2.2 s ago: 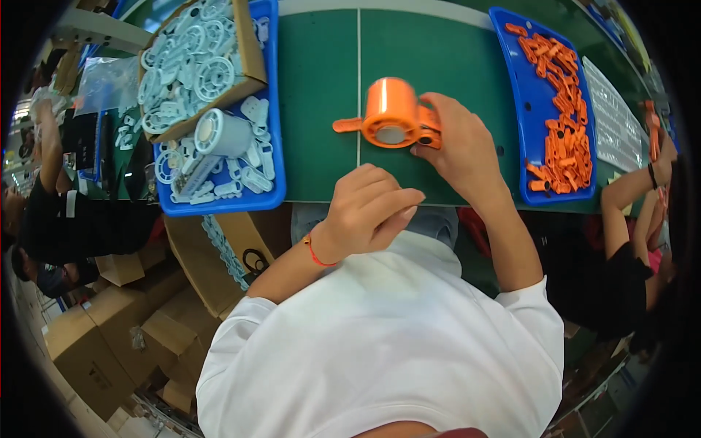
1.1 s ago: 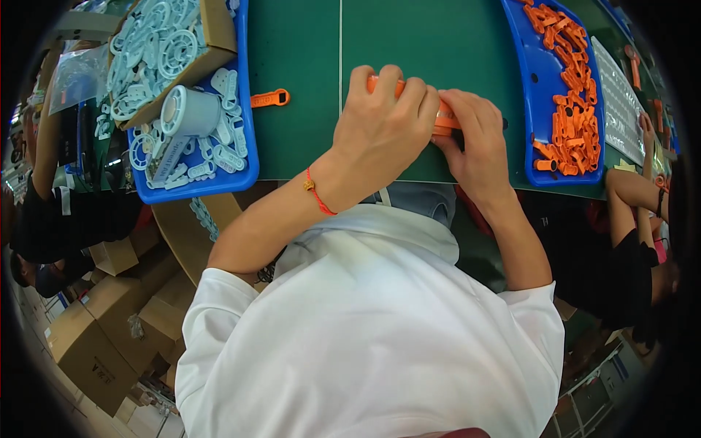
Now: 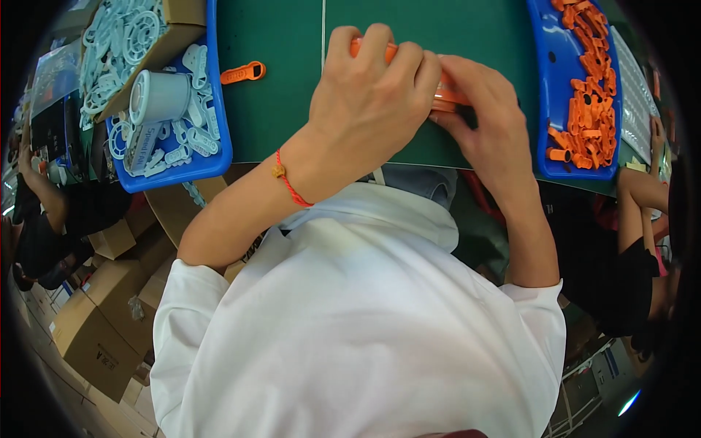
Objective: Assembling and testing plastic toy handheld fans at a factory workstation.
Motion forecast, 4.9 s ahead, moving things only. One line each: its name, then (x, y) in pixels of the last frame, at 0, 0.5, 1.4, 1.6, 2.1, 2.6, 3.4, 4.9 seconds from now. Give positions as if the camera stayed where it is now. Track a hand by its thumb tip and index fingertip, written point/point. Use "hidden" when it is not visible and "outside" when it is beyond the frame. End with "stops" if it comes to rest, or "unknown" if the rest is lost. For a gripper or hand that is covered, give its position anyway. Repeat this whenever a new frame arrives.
orange handheld fan: (411, 74) (403, 71) (427, 52) (417, 57) (416, 62) (440, 71) (389, 64) (453, 49)
left hand: (410, 86)/(417, 61) (417, 89)/(414, 82) (430, 119)/(422, 64) (417, 122)/(420, 72) (401, 117)/(395, 88) (414, 124)/(405, 88) (381, 108)/(371, 94) (449, 132)/(426, 49)
right hand: (446, 110)/(443, 62) (451, 109)/(449, 66) (422, 131)/(462, 70) (414, 132)/(453, 69) (407, 134)/(422, 67) (400, 139)/(413, 69) (380, 115)/(399, 65) (412, 115)/(423, 59)

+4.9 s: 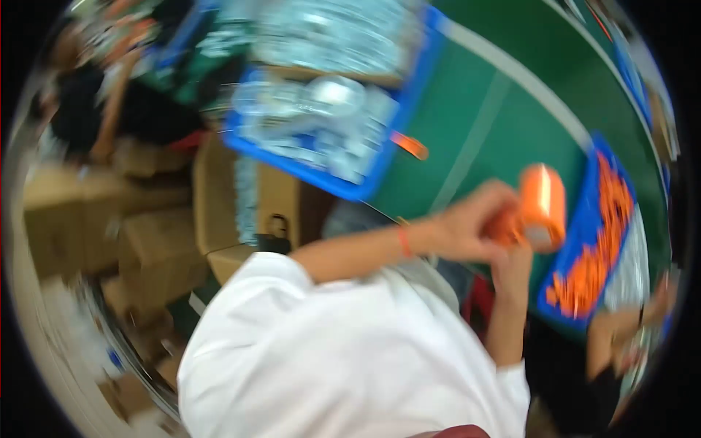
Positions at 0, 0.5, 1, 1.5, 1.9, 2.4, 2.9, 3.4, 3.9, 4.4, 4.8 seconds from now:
orange handheld fan: (531, 214) (526, 211) (519, 203) (519, 199) (517, 203) (502, 220) (504, 220) (502, 215) (502, 218) (508, 219) (509, 223)
left hand: (505, 262)/(518, 206) (514, 249)/(522, 205) (502, 229)/(497, 213) (512, 223)/(491, 205) (506, 233)/(488, 219) (492, 239)/(515, 212) (493, 221)/(511, 209) (489, 236)/(513, 215) (497, 222)/(504, 213) (492, 218)/(502, 211) (495, 228)/(514, 214)
right hand: (485, 239)/(506, 205) (481, 240)/(501, 207) (486, 226)/(522, 202) (474, 225)/(531, 198) (489, 236)/(525, 201) (499, 250)/(521, 217) (498, 246)/(520, 219) (500, 245)/(523, 221) (499, 242)/(524, 221) (503, 240)/(525, 218) (507, 238)/(529, 215)

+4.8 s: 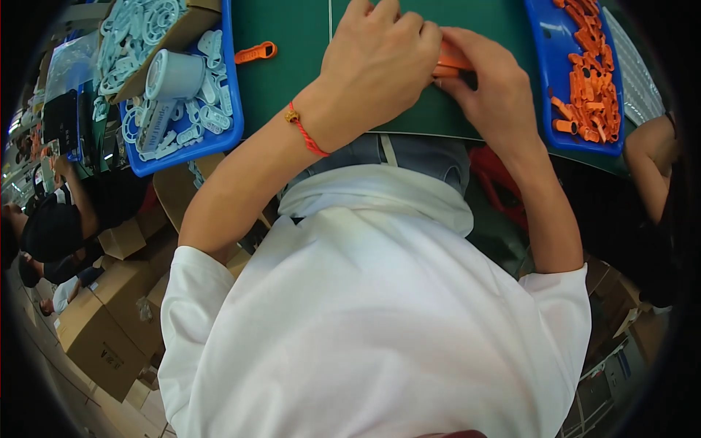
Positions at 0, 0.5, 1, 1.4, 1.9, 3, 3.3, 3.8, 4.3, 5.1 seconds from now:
orange handheld fan: (433, 53) (409, 22) outside outside outside outside outside hidden hidden hidden
left hand: (423, 70)/(427, 38) (407, 74)/(390, 20) (433, 87)/(398, 41) (439, 90)/(388, 32) (426, 72)/(402, 26) (399, 57)/(385, 32) (341, 86)/(341, 78) (345, 98)/(345, 88) unknown
right hand: (448, 73)/(446, 27) (442, 109)/(470, 46) (482, 65)/(419, 78) (474, 56)/(407, 63) (445, 54)/(424, 29) (431, 44)/(417, 20) (441, 5)/outside outside outside unknown

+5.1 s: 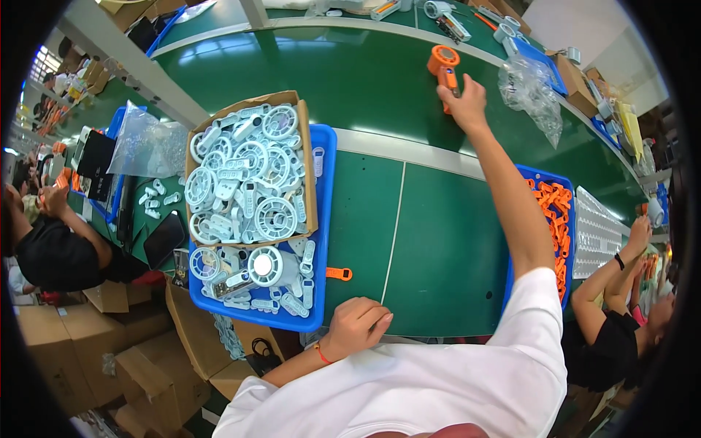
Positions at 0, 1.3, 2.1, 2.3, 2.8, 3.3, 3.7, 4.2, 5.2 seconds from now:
orange handheld fan: (445, 72) (528, 197) stops
left hand: (389, 314)/(385, 315) (389, 300)/(389, 300) (399, 283)/(396, 282) (399, 283)/(395, 285) (401, 285)/(402, 282) (337, 370)/(299, 301) outside unknown
right hand: (439, 92)/(465, 75) (524, 279)/(521, 264) (401, 312)/(394, 308) (407, 314)/(399, 311) (414, 315)/(407, 314) (414, 311)/(406, 310) (417, 314)/(410, 314) (411, 313)/(403, 313) (415, 311)/(410, 310)

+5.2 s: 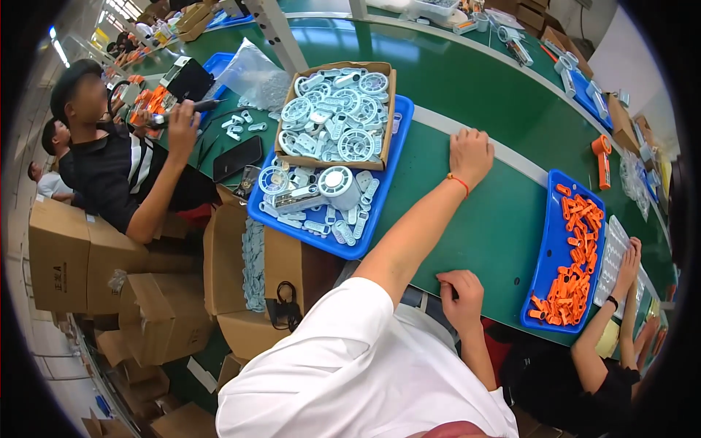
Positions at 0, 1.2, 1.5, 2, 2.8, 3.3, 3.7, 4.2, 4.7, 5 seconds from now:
light blue handheld fan: (321, 193) (321, 193) (321, 193) (321, 193) (326, 189) (439, 225) (514, 231) (595, 235) (656, 237) (656, 237)
left hand: (489, 144)/(483, 144) (476, 148)/(469, 149) (484, 171)/(478, 173) (393, 270)/(388, 269) (321, 206)/(311, 179) (416, 248)/(412, 220) (493, 255)/(498, 224) (519, 229)/(513, 229) (498, 256)/(498, 255) (491, 259)/(493, 258)
right hand: (446, 281)/(442, 278) (537, 282)/(551, 272) (552, 287)/(559, 276) (484, 293)/(480, 289) (457, 276)/(450, 271) (447, 282)/(443, 276) (449, 282)/(448, 276) (447, 285)/(444, 278) (501, 351)/(495, 344) (517, 332)/(505, 333)

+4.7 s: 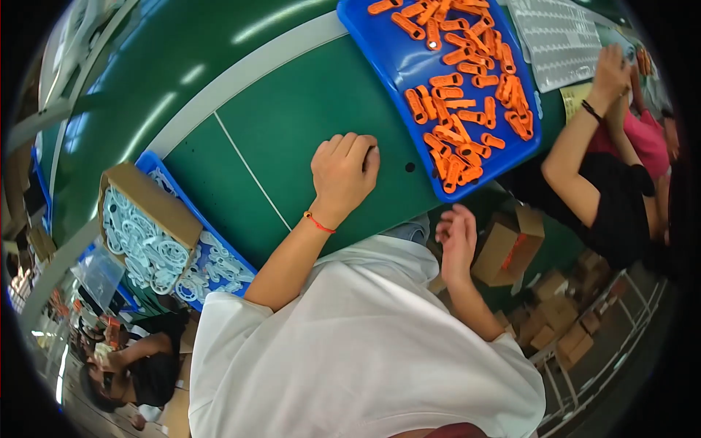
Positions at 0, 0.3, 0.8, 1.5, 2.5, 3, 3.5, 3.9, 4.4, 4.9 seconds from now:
blue tray of orange plastic parts: (451, 82) (453, 81) (460, 145) (510, 262) (526, 274) (516, 250) stops
left hand: (373, 150)/(372, 151) (370, 154)/(370, 154) (306, 149)/(300, 140) (494, 233)/(484, 218) (533, 238)/(530, 233) (502, 240)/(504, 234) (506, 220)/(515, 211) (499, 228)/(500, 216) (498, 235)/(497, 223) (501, 239)/(497, 227)
right hand: (460, 217)/(451, 208) (466, 182)/(454, 187) (442, 226)/(446, 189) (483, 307)/(484, 286) (502, 287)/(495, 284) (497, 260)/(490, 258) (481, 252)/(476, 256) (481, 242)/(479, 242) (491, 242)/(487, 238) (499, 240)/(490, 237)

